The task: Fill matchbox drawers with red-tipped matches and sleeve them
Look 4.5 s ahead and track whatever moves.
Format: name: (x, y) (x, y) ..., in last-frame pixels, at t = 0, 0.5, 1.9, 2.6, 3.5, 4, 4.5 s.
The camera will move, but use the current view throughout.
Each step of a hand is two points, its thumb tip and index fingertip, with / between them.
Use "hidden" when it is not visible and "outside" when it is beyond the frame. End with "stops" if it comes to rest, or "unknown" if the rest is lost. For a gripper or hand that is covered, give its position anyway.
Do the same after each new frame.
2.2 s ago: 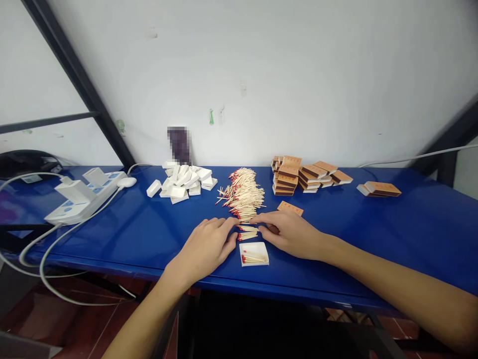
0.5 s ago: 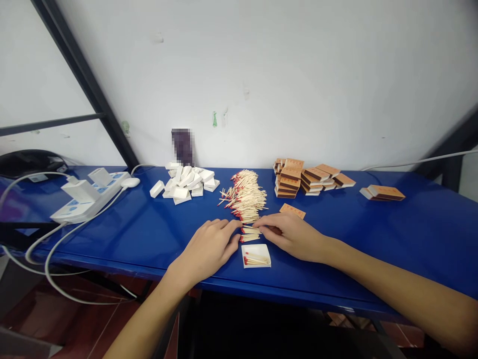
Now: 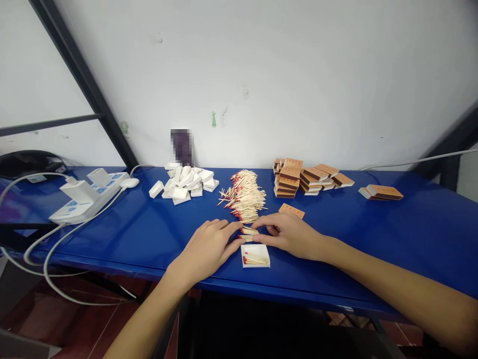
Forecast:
small bunch of red-tipped matches: (249, 234) (247, 234) (248, 234) (249, 234) (255, 229) (260, 223) (262, 221)
left hand: (244, 240)/(244, 226) (243, 240)/(243, 228) (244, 237)/(242, 235) (240, 238)/(243, 235) (249, 260)/(250, 250) (245, 252)/(255, 246) (246, 242)/(246, 245)
right hand: (252, 236)/(252, 236) (252, 234)/(251, 237) (253, 236)/(249, 236) (256, 233)/(250, 237) (263, 228)/(256, 231) (265, 225)/(259, 227) (266, 222)/(259, 223)

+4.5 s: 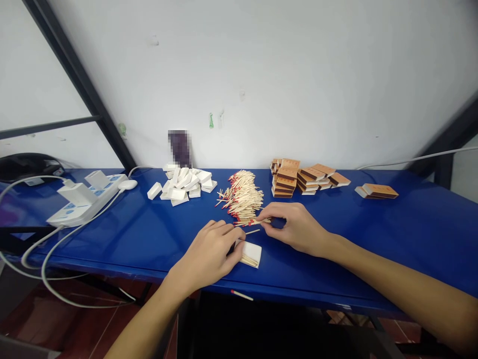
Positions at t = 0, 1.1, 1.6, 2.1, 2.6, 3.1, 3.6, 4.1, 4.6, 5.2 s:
white matchbox drawer: (250, 255) (246, 251) (242, 249) (245, 251) (253, 251) (248, 249) (248, 252) stops
small bunch of red-tipped matches: (259, 221) (246, 250) (242, 249) (245, 251) hidden hidden hidden hidden hidden hidden
single red-tipped match: (242, 295) hidden hidden hidden (249, 245) hidden hidden hidden hidden hidden
single red-tipped match: (252, 231) (252, 231) (252, 231) (252, 231) (251, 231) (250, 230) (254, 237) (247, 242) (248, 251) hidden
left hand: (244, 242)/(243, 245) (241, 340)/(247, 334) (237, 344)/(252, 337) (255, 345)/(270, 352) (254, 247)/(261, 245) (250, 260)/(250, 248) (249, 263)/(244, 246) (250, 260)/(248, 242) (253, 266)/(251, 245) (253, 264)/(247, 254)
right hand: (263, 222)/(257, 224) (248, 249)/(244, 257) (250, 254)/(247, 262) (252, 260)/(248, 264) (263, 227)/(259, 230) (260, 229)/(261, 234) (266, 243)/(267, 248) (260, 251)/(261, 257) (257, 257)/(258, 265) (260, 261)/(258, 266)

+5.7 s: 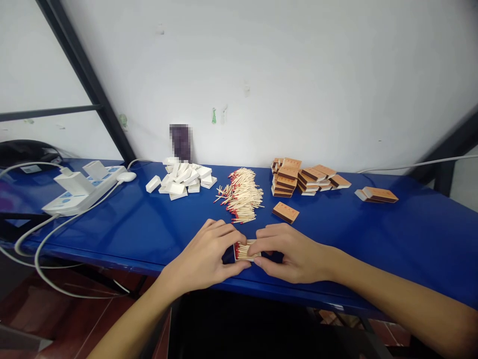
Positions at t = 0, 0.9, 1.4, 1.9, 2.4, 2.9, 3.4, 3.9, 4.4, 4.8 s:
left hand: (250, 263)/(244, 250) (250, 264)/(245, 248) (252, 257)/(243, 234) (248, 253)/(246, 235) (232, 234)/(235, 222) (236, 236)/(237, 222) (238, 237)/(236, 221) (235, 238)/(238, 223) (234, 236)/(237, 225) (233, 236)/(237, 228)
right hand: (256, 260)/(252, 264) (256, 254)/(253, 260) (260, 236)/(255, 241) (260, 226)/(249, 224) (260, 230)/(244, 221) (260, 230)/(243, 222) (258, 229)/(244, 220) (258, 229)/(244, 221) (258, 230)/(246, 224) (259, 228)/(248, 223)

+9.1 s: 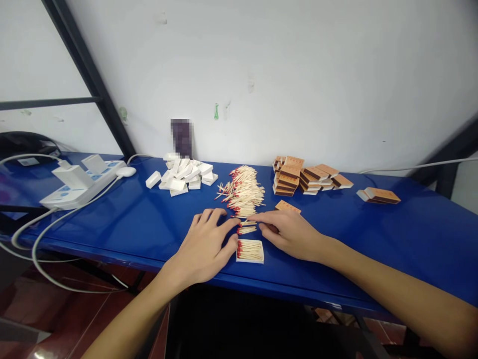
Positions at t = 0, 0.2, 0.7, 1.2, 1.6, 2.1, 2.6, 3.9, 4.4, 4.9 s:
right hand: (262, 226)/(245, 220) (262, 226)/(246, 220) (262, 225)/(249, 220) (262, 226)/(248, 222) (262, 226)/(247, 222) (261, 225)/(248, 220) (261, 224)/(249, 218) (260, 225)/(249, 222) (254, 223)/(255, 228) (255, 220)/(256, 226)

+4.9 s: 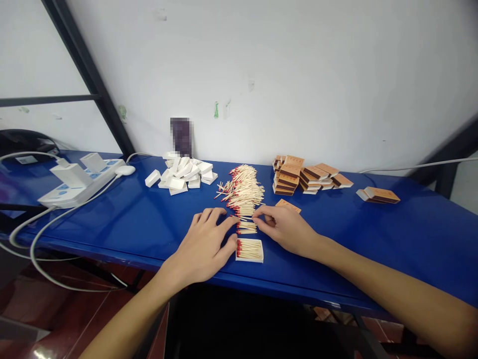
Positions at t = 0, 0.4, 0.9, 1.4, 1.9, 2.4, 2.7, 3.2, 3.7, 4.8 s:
left hand: (235, 235)/(241, 222) (235, 234)/(240, 220) (235, 234)/(240, 221) (235, 234)/(240, 222) (236, 234)/(238, 219) (232, 229)/(230, 214) (232, 230)/(232, 215) (233, 230)/(233, 216) (234, 234)/(240, 216) (242, 246)/(257, 230)
right hand: (254, 219)/(256, 225) (256, 221)/(255, 225) (256, 222)/(255, 226) (254, 223)/(253, 226) (254, 224)/(250, 227) (255, 225)/(251, 227) (254, 227)/(249, 227) (250, 231)/(249, 226) (250, 231)/(249, 227) (253, 227)/(245, 229)

